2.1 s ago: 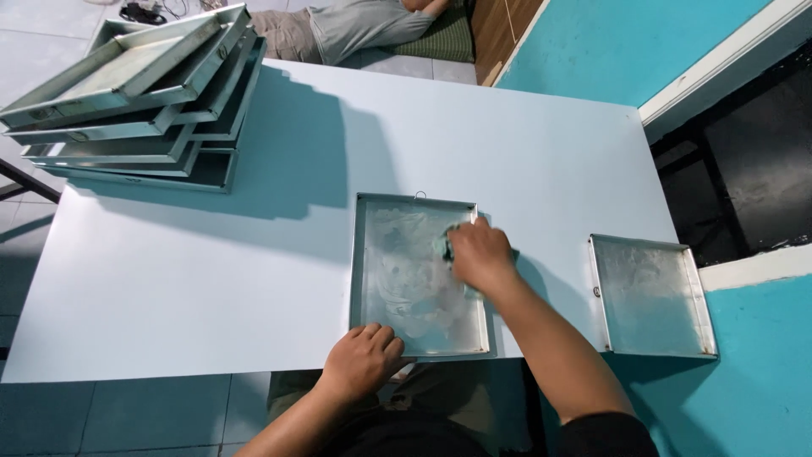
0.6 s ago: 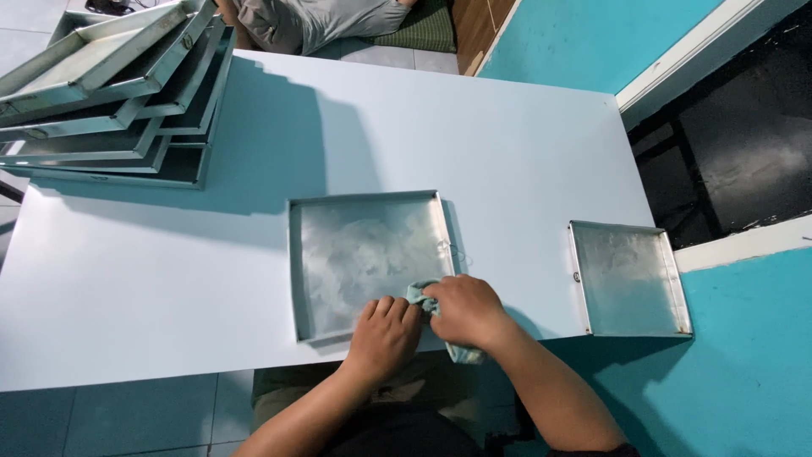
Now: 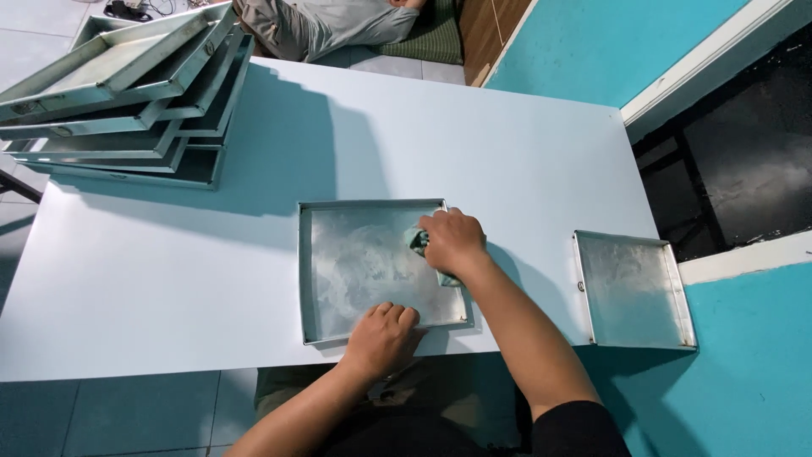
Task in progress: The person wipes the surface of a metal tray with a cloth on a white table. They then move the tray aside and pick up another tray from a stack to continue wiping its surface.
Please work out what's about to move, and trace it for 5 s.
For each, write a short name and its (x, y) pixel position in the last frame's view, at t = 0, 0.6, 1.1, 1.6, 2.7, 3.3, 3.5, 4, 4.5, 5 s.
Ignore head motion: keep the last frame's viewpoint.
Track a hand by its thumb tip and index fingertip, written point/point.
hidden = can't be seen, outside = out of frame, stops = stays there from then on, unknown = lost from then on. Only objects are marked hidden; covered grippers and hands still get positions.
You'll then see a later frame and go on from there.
square metal tray: (379, 267) (399, 272) (396, 269) (394, 268) stops
green cloth: (431, 251) (468, 258) (475, 302) (471, 253) (489, 276) (490, 283) (488, 260) (471, 261) (468, 291) (444, 240)
left hand: (423, 328)/(406, 328) (428, 344)/(413, 337) (428, 334)/(413, 333) (428, 339)/(412, 331) (426, 337)/(414, 330) (431, 336)/(413, 331) (429, 335)/(413, 331) (429, 335)/(411, 332) (416, 331)/(411, 329) (428, 336)/(415, 328)
right hand: (439, 241)/(422, 229) (459, 255)/(447, 253) (444, 313)/(444, 317) (457, 262)/(441, 260) (449, 282)/(452, 291) (450, 294)/(450, 295) (450, 265)/(450, 276) (463, 260)/(456, 270) (440, 289)/(443, 300) (444, 240)/(430, 249)

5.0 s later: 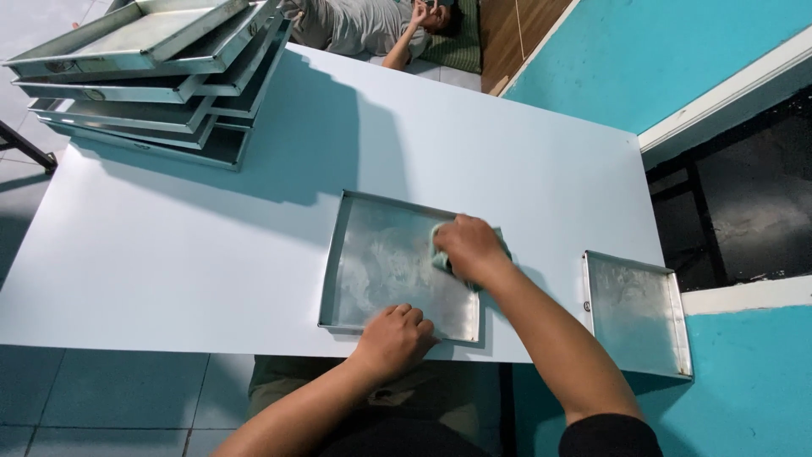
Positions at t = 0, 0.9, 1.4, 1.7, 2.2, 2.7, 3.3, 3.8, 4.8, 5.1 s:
green cloth: (459, 248) (484, 237) (495, 300) (493, 241) (468, 326) (492, 279) (489, 265) (499, 287) (456, 285) (464, 303)
left hand: (436, 341)/(424, 332) (434, 337)/(422, 329) (428, 332)/(422, 330) (435, 336)/(422, 332) (432, 336)/(423, 329) (423, 334)/(419, 330) (419, 334)/(416, 330) (425, 335)/(420, 333) stops
right hand: (460, 247)/(444, 255) (480, 238)/(464, 248) (451, 298)/(454, 308) (473, 247)/(464, 258) (470, 314)/(459, 318) (449, 280)/(449, 281) (448, 268)/(449, 272) (499, 297)/(496, 279) (446, 241)/(440, 227) (448, 316)/(437, 297)

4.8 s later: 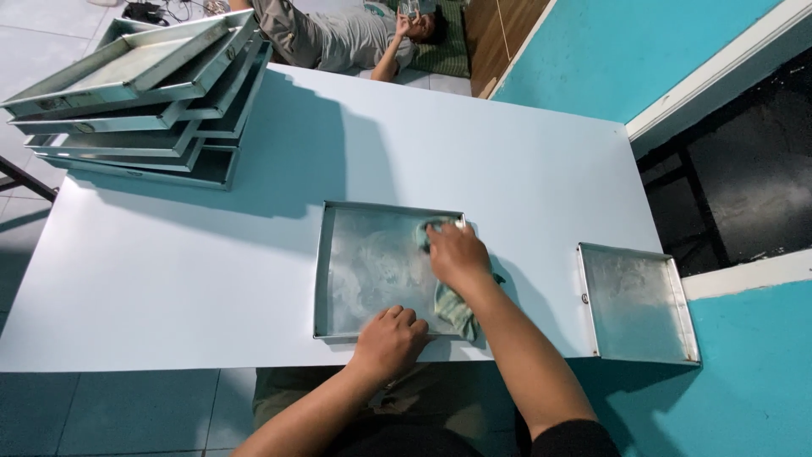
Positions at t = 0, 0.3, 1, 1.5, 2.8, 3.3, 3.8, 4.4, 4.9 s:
green cloth: (449, 286) (459, 303) (468, 301) (449, 249) (443, 249) (455, 286) (440, 286) (452, 267) (470, 267)
right hand: (436, 243)/(429, 230) (443, 317)/(432, 299) (437, 304)/(436, 300) (428, 230)/(425, 224) (425, 228)/(406, 216) (427, 276)/(427, 277) (435, 291)/(432, 299) (445, 248)/(423, 252) (455, 248)/(447, 259)

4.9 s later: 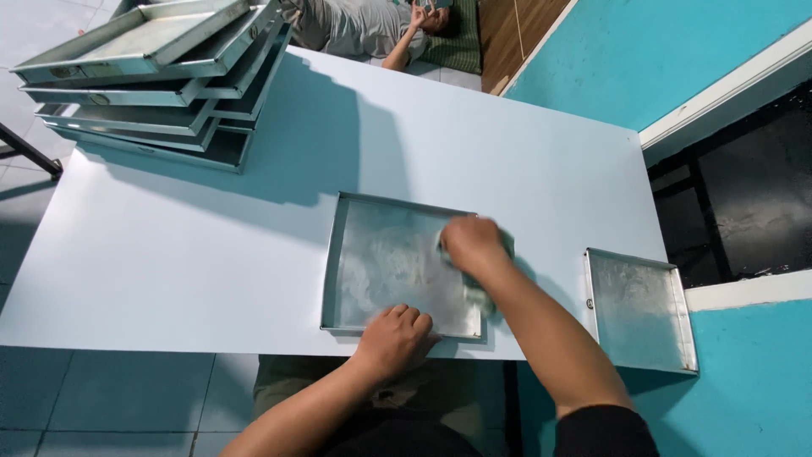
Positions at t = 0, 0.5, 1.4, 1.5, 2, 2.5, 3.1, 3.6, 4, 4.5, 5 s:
green cloth: (477, 267) (489, 296) (495, 268) (496, 246) (491, 293) (491, 245) (493, 227) (451, 284) (450, 277) (452, 252) (450, 284)
right hand: (464, 246)/(455, 257) (452, 319)/(457, 323) (459, 269)/(449, 271) (463, 245)/(451, 249) (436, 323)/(444, 328) (454, 253)/(443, 258) (469, 229)/(454, 230) (472, 281)/(460, 280) (479, 268)/(462, 249) (453, 271)/(448, 241) (454, 303)/(441, 274)

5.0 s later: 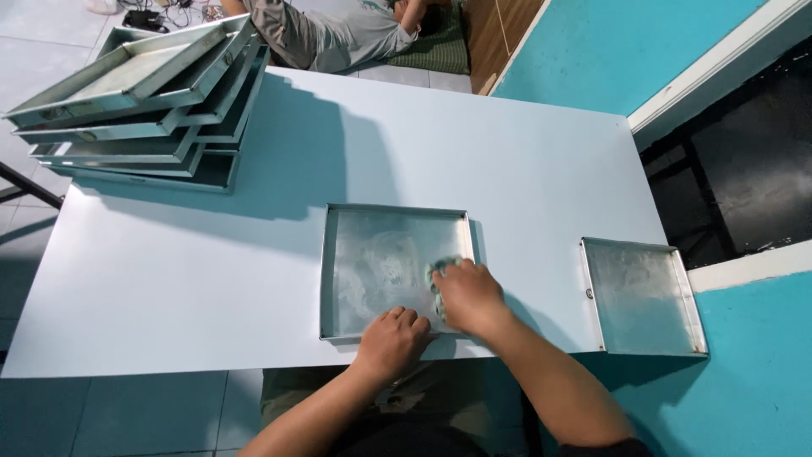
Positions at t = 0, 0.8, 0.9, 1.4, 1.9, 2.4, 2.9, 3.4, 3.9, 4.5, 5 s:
green cloth: (444, 284) (474, 267) (475, 269) (447, 261) (450, 237) (436, 304) (446, 229) (465, 275) (434, 226) (450, 296) (455, 250)
left hand: (432, 334)/(417, 332) (429, 331)/(417, 332) (429, 332)/(419, 333) (430, 332)/(416, 335) (428, 333)/(416, 333) (429, 332)/(424, 313) (432, 335)/(417, 334) (427, 331)/(418, 332) (424, 329)/(415, 333) (427, 329)/(421, 324) (433, 332)/(416, 331)
right hand: (450, 303)/(435, 276) (449, 277)/(449, 265) (448, 283)/(451, 274) (443, 271)/(418, 247) (433, 251)/(417, 230) (450, 328)/(420, 316) (433, 241)/(415, 224) (445, 290)/(431, 274) (418, 238)/(400, 217) (434, 324)/(430, 312) (447, 262)/(439, 254)

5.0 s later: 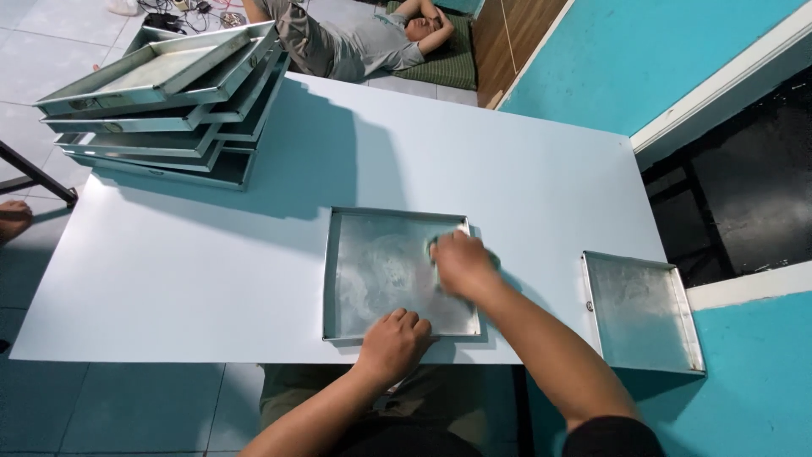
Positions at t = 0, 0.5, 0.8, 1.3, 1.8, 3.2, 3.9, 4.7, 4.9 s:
green cloth: (458, 258) (484, 253) (469, 244) (477, 246) (469, 301) (462, 254) (460, 243) (460, 248) (461, 291)
right hand: (450, 269)/(442, 261) (458, 262)/(453, 268) (457, 244)/(444, 260) (454, 256)/(448, 265) (441, 323)/(442, 333) (445, 264)/(437, 277) (439, 249)/(437, 251) (439, 253)/(437, 258) (434, 300)/(430, 309)

